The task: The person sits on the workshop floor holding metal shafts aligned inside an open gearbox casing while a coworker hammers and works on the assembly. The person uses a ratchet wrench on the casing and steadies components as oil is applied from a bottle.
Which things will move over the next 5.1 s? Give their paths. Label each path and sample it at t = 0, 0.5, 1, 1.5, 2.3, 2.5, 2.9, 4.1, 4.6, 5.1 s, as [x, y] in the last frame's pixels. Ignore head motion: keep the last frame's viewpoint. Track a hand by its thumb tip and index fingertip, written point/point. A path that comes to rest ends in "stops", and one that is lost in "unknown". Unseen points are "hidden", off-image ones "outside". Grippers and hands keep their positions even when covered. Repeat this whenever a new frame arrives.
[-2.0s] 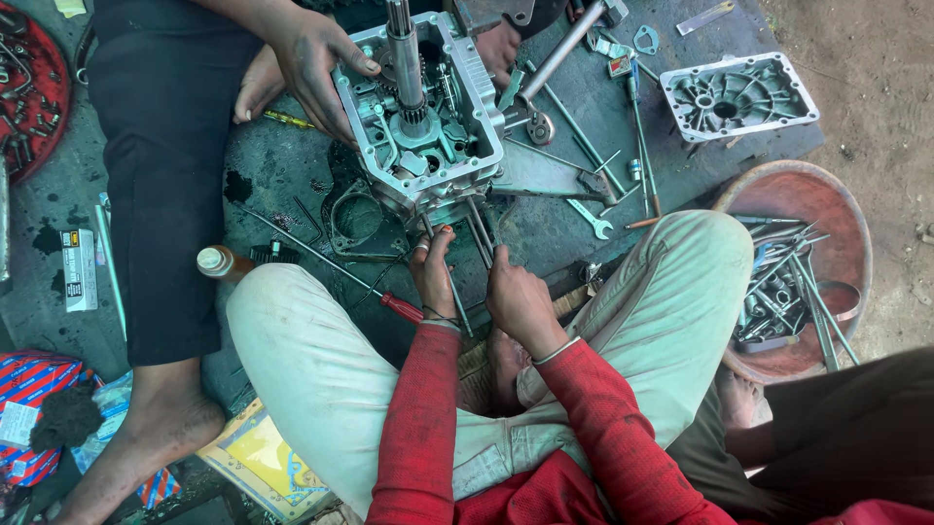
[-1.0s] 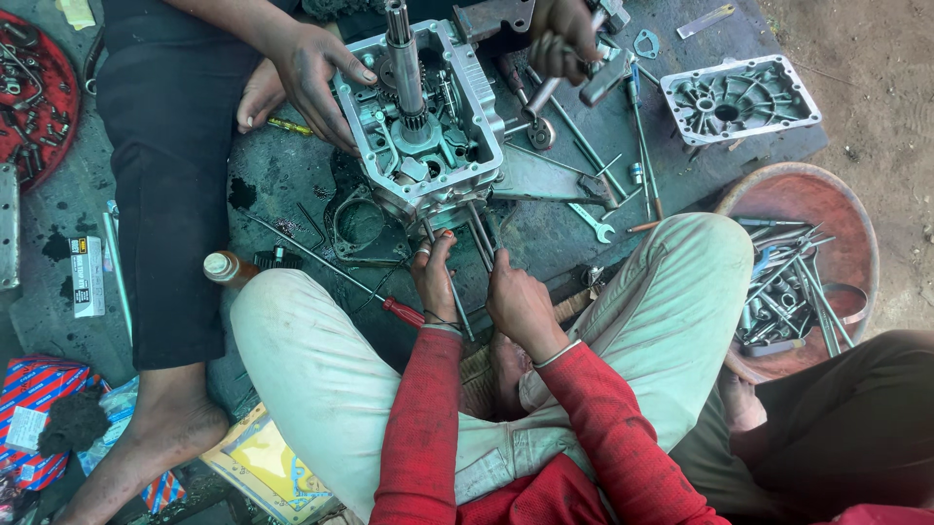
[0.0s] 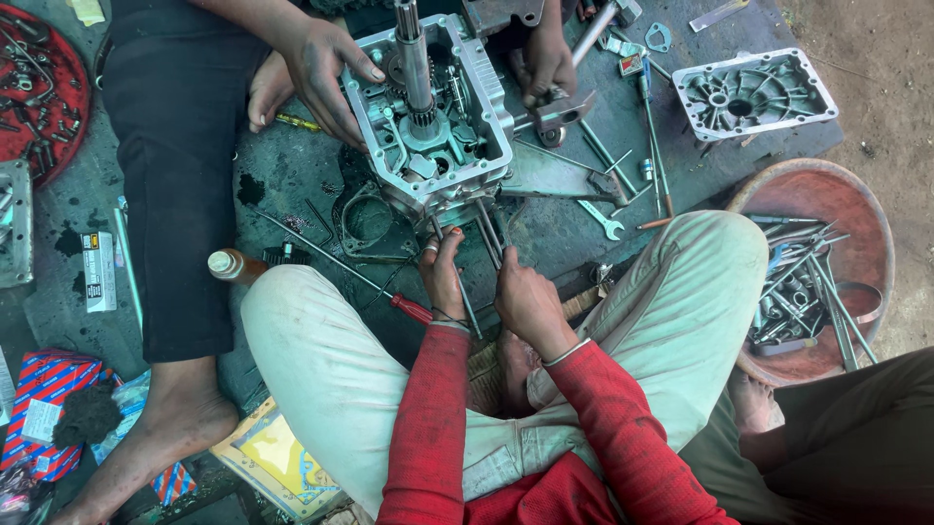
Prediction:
open aluminium gearbox casing with long studs: [430, 118] [431, 118] [430, 118] [428, 121] [426, 151] [426, 156] [421, 172] [436, 181] [457, 171] [458, 170]
left hand: [453, 230]/[458, 224] [453, 229]/[459, 224] [455, 230]/[460, 226] [454, 234]/[458, 228] [450, 251]/[450, 241] [448, 259]/[449, 248] [449, 273]/[442, 253] [458, 271]/[452, 257] [471, 258]/[468, 249] [471, 264]/[464, 251]
right hand: [504, 281]/[513, 263] [504, 279]/[514, 265] [505, 279]/[515, 264] [502, 282]/[513, 268] [499, 292]/[511, 279] [498, 296]/[511, 283] [498, 312]/[513, 291] [517, 251]/[525, 231] [528, 239]/[519, 220] [529, 224]/[517, 217]

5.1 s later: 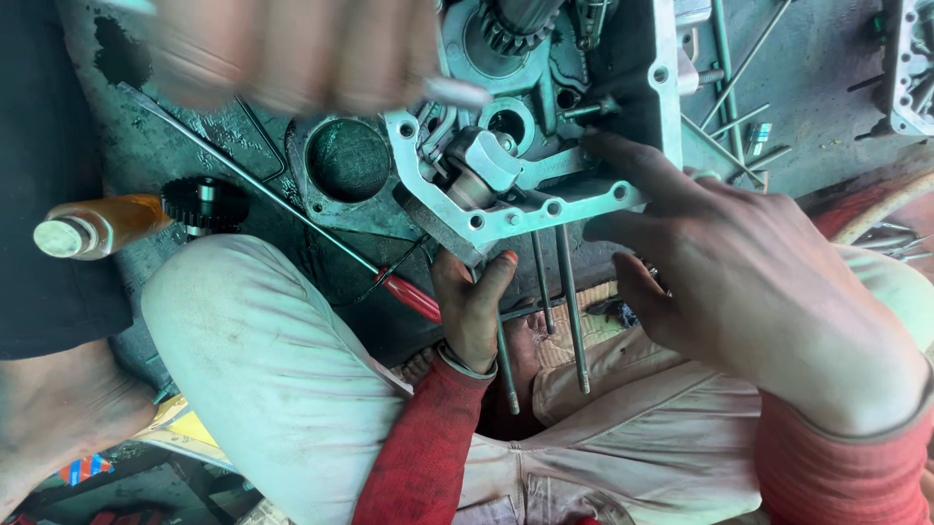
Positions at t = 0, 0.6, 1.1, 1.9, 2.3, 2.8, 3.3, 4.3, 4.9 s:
open aluminium gearbox casing with long studs: [518, 95] [509, 68] [497, 25] [499, 12] [496, 11] [471, 7] [473, 10] [467, 2] outside
left hand: [508, 257]/[499, 229] [492, 239]/[486, 213] [485, 202]/[484, 169] [486, 205]/[486, 165] [485, 203]/[484, 160] [481, 200]/[484, 169] [480, 204]/[482, 161] [478, 200]/[478, 158] [474, 199]/[476, 158]
right hand: [638, 270]/[618, 245] [693, 268]/[710, 237] [571, 228]/[586, 206] [536, 243]/[538, 223] [534, 243]/[536, 223] [532, 246]/[532, 225] stops

